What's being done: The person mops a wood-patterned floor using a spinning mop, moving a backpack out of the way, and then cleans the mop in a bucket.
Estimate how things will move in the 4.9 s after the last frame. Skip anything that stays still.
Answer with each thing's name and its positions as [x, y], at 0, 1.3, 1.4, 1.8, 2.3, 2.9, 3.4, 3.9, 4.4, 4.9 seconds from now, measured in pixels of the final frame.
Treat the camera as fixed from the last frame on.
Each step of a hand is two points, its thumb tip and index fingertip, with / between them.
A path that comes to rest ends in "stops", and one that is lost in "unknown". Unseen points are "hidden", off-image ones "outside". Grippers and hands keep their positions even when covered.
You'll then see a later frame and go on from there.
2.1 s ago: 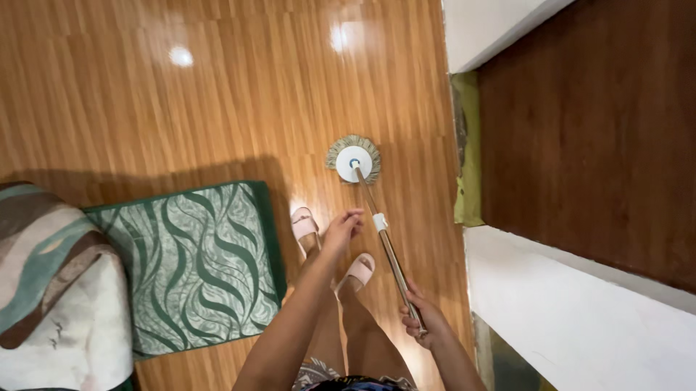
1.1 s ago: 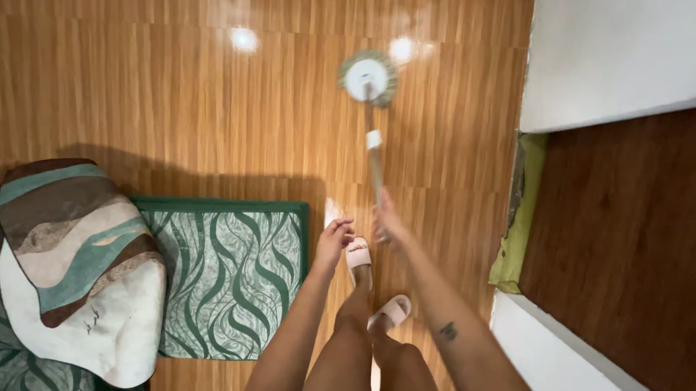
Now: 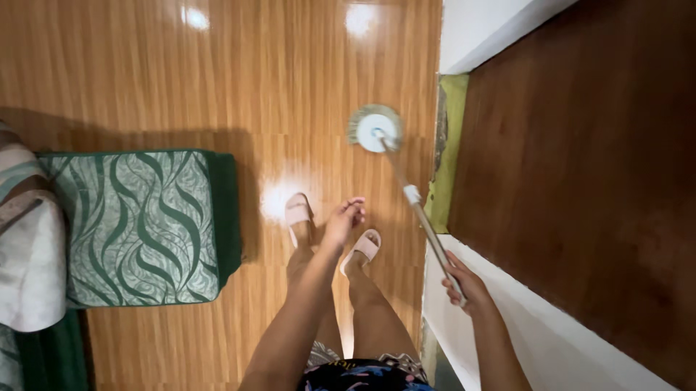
spin mop with round white head and metal handle: [408, 188] [420, 132] [424, 148] [439, 99] [440, 65] [432, 144] [419, 55] [390, 170] [379, 36] [391, 170]
left hand: [357, 205]/[362, 201] [351, 167]/[357, 164] [361, 173]/[366, 169] [370, 205]/[374, 200] [343, 212]/[346, 207] [350, 207]/[354, 201] [339, 225]/[342, 218] [340, 207]/[343, 201] [330, 225]/[332, 218] [341, 217]/[346, 211]
right hand: [448, 266]/[447, 253] [407, 198]/[403, 197] [404, 211]/[398, 222] [442, 150]/[443, 166] [440, 128]/[441, 119] [434, 207]/[439, 197] [431, 102]/[423, 106] [414, 231]/[412, 217] [401, 81]/[399, 75] [420, 239]/[420, 226]

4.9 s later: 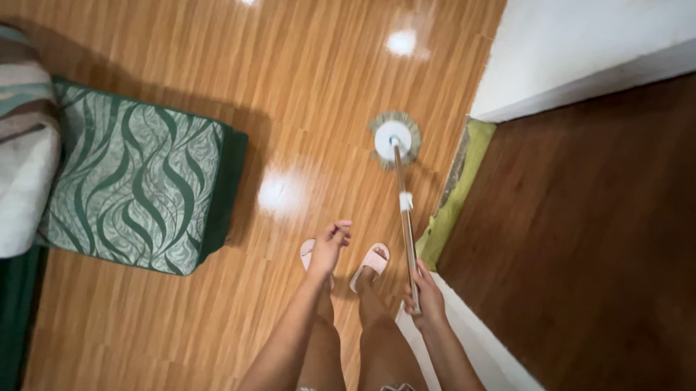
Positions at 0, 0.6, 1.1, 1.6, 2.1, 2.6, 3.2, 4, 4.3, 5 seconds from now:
spin mop with round white head and metal handle: [405, 195] [392, 210] [267, 164] [374, 175] [419, 27] [357, 102] [304, 4] [203, 34] outside [381, 94]
left hand: [344, 228]/[349, 224] [292, 238]/[299, 232] [265, 237]/[271, 231] [303, 203]/[310, 199] [319, 150]/[325, 146] [317, 143]/[321, 139] [282, 173]/[286, 167] [265, 179]/[269, 174] [277, 192]/[281, 187] [266, 215]/[271, 209]
right hand: [416, 272]/[417, 259] [375, 277]/[382, 259] [283, 235]/[285, 218] [387, 250]/[392, 236] [426, 86]/[430, 78] [380, 179]/[386, 167] [325, 66]/[328, 54] [258, 78]/[250, 75] [273, 31]/[276, 17] [374, 145]/[386, 129]

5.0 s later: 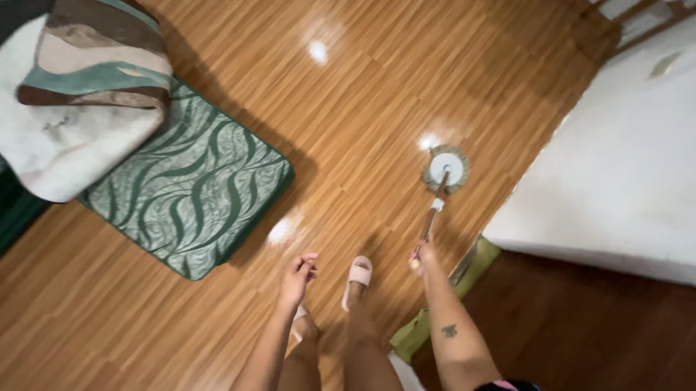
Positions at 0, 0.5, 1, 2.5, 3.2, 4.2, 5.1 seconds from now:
spin mop with round white head and metal handle: [438, 201] [354, 272] [353, 312] [265, 333] outside outside outside
left hand: [311, 261]/[316, 256] [230, 292]/[238, 287] [202, 330]/[212, 321] outside outside outside outside
right hand: [418, 238]/[430, 228] [373, 338]/[376, 312] [412, 367]/[404, 338] [234, 288]/[247, 289] outside outside outside

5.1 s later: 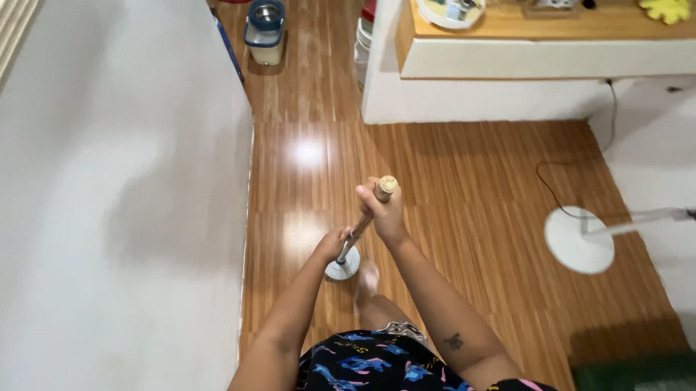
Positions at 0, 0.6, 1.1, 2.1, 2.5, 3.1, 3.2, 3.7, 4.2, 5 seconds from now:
spin mop with round white head and metal handle: [352, 238] [320, 91] [288, 19] outside outside outside outside outside outside outside
left hand: [351, 226]/[354, 231] [311, 106]/[317, 110] [277, 48]/[273, 46] outside outside outside outside outside outside outside
right hand: [358, 186]/[368, 201] [309, 18]/[321, 27] outside outside outside outside outside outside outside outside

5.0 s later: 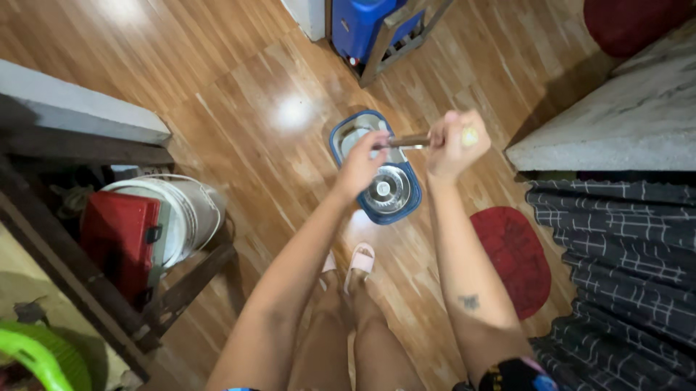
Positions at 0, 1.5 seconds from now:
spin mop with round white head and metal handle: [386, 142] [380, 125]
left hand: [386, 154]/[387, 135] [415, 137]/[412, 137]
right hand: [454, 116]/[452, 134] [412, 120]/[412, 134]

